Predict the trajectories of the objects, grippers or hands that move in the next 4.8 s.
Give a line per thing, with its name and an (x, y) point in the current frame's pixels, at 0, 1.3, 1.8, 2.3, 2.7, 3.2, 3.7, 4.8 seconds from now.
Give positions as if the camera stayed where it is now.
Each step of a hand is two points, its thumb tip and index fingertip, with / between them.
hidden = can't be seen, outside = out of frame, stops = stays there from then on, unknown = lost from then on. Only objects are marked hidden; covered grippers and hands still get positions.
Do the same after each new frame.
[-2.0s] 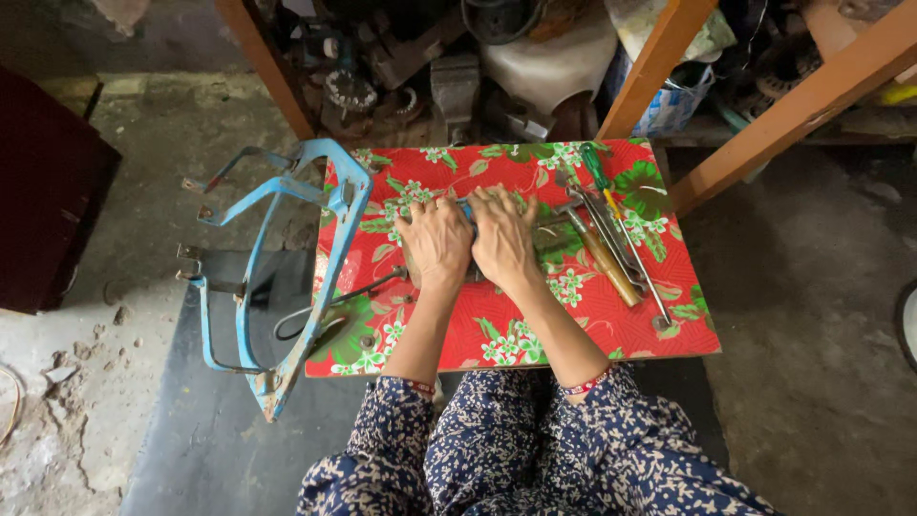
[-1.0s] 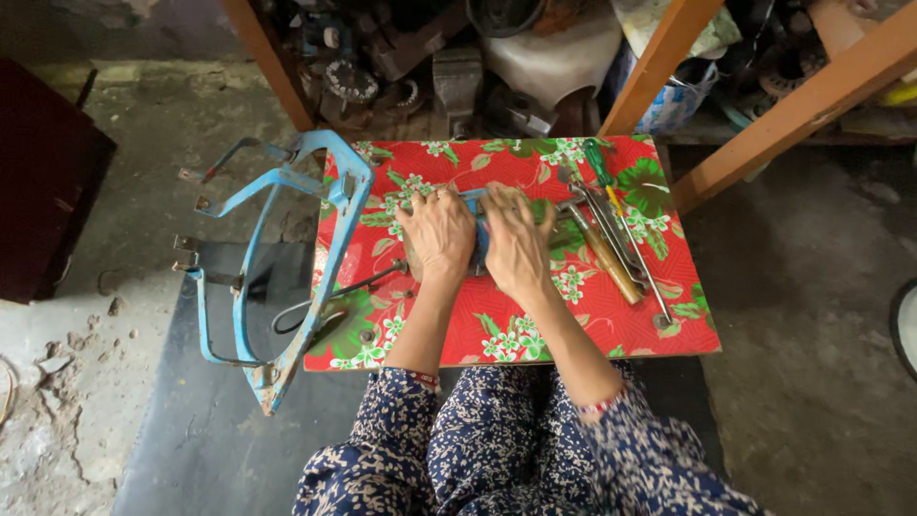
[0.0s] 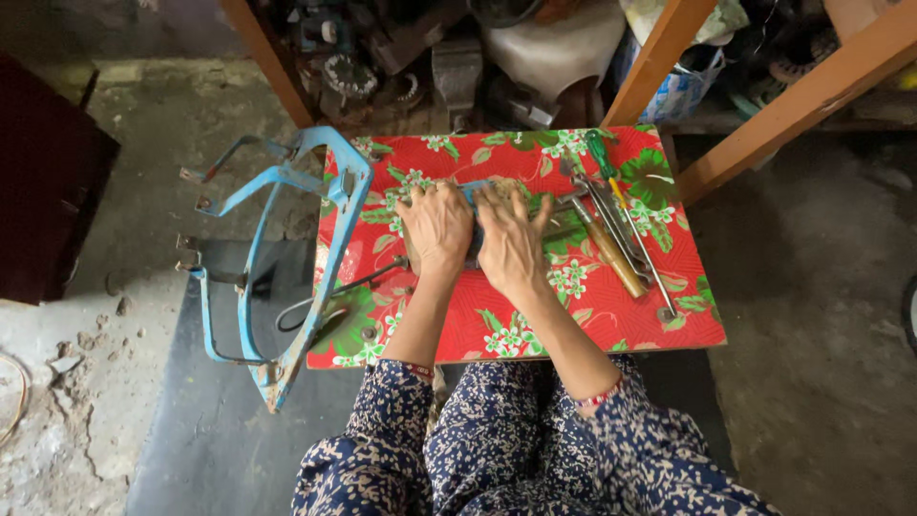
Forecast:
blue electric motor with rusty cream end: (474, 225) (474, 232) (474, 254) (476, 247) (470, 239) (472, 221) stops
left hand: (459, 192)/(446, 198) (452, 202)/(442, 200) (429, 239)/(399, 225) (433, 216)/(410, 205) (421, 215)/(407, 198) (433, 233)/(397, 228) (412, 207)/(406, 179) (476, 177)/(444, 187)
right hand: (492, 229)/(481, 191) (550, 177)/(547, 182) (514, 192)/(527, 223) (545, 214)/(540, 209) (551, 208)/(545, 220) (495, 168)/(507, 174) (535, 201)/(534, 204) (505, 190)/(511, 170)

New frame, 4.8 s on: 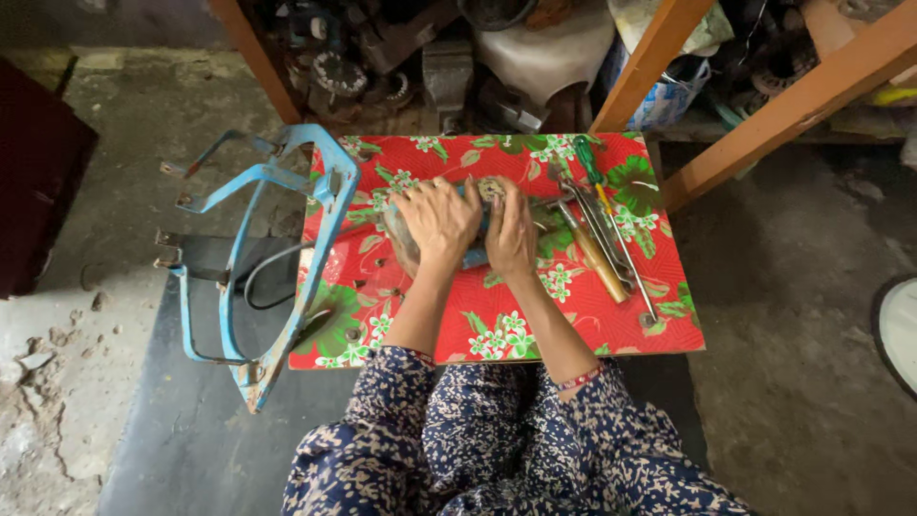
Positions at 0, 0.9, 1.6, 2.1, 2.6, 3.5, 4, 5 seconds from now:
left hand: (468, 181)/(435, 190) (458, 179)/(437, 193) (484, 187)/(435, 193) (446, 174)/(436, 188) stops
right hand: (497, 196)/(503, 175) (490, 170)/(498, 152) (511, 156)/(503, 151) (476, 177)/(463, 159) (467, 170)/(457, 157) (461, 169)/(459, 170) (488, 221)/(495, 182) (486, 234)/(496, 193)

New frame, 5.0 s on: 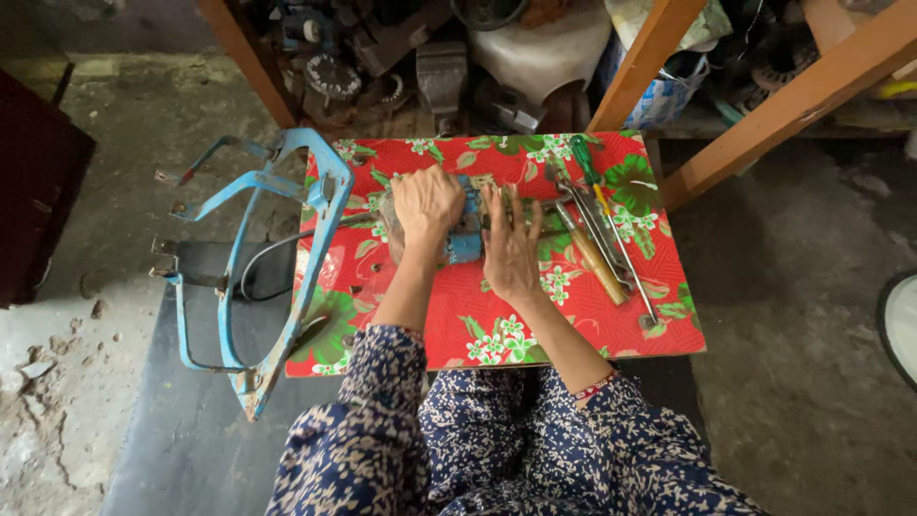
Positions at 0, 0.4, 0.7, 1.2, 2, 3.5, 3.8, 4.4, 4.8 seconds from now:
right hand: (484, 227)/(494, 185) (469, 168)/(466, 150) (480, 180)/(480, 148) (477, 172)/(478, 141) (487, 211)/(517, 173) (487, 155)/(498, 145) (488, 148)/(494, 144) (496, 149)/(506, 142) (484, 132)/(492, 134)

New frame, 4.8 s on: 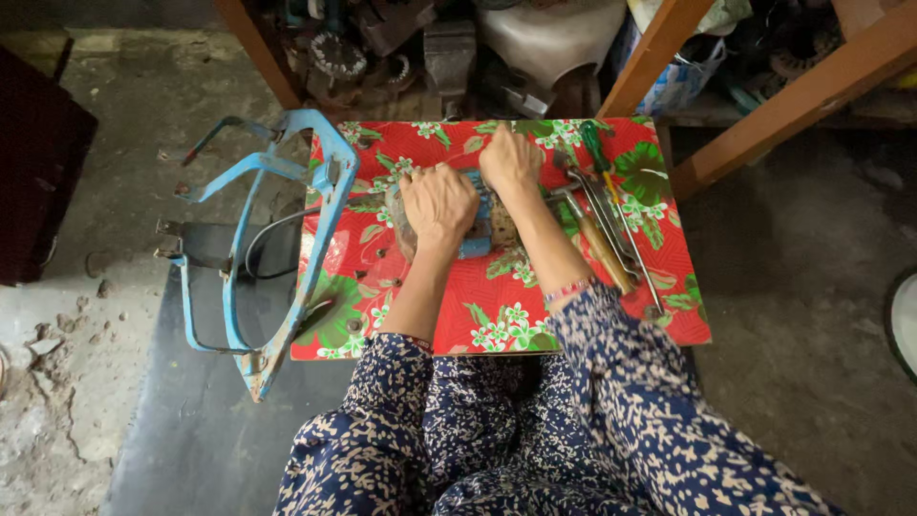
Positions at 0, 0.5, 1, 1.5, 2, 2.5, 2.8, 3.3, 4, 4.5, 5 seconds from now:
right hand: (494, 135)/(501, 137) (496, 143)/(513, 144) (490, 134)/(506, 143) (512, 134)/(522, 141) (503, 125)/(519, 125) (503, 141)/(518, 142) (507, 157)/(518, 153) (497, 128)/(521, 119) (503, 160)/(521, 146) (496, 136)/(512, 130) (500, 160)/(505, 162)

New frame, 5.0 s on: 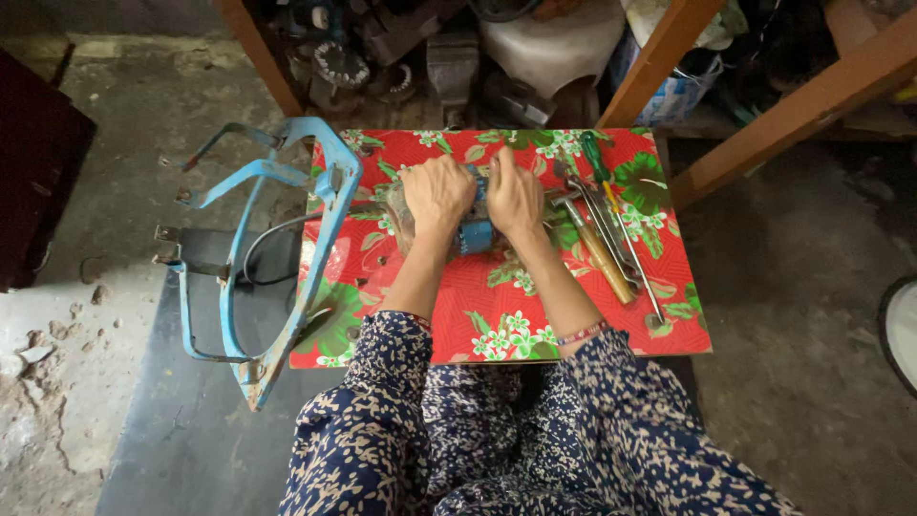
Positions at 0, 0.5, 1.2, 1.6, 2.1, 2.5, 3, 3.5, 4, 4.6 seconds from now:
blue electric motor with rusty cream end: (461, 212) (461, 227) (460, 234) (455, 242) (458, 244) (454, 241) stops
small piece of dark sandpaper: hidden hidden hidden hidden hidden (488, 217) (496, 213) (485, 189) (473, 199) (458, 202)
left hand: (456, 165)/(448, 180) (462, 194)/(442, 177) (458, 199)/(440, 192) (460, 217)/(437, 195) (437, 203)/(425, 199) (440, 205)/(432, 212) (439, 200)/(432, 208) (438, 199)/(432, 207) (438, 197)/(430, 203) (437, 195)/(430, 199)
right hand: (494, 161)/(499, 163) (482, 172)/(483, 173) (492, 185)/(497, 184) (476, 177)/(489, 182) (481, 183)/(477, 181) (470, 179)/(476, 181) (492, 177)/(490, 184) (485, 187)/(488, 172) (467, 199)/(466, 191) (480, 213)/(468, 200)

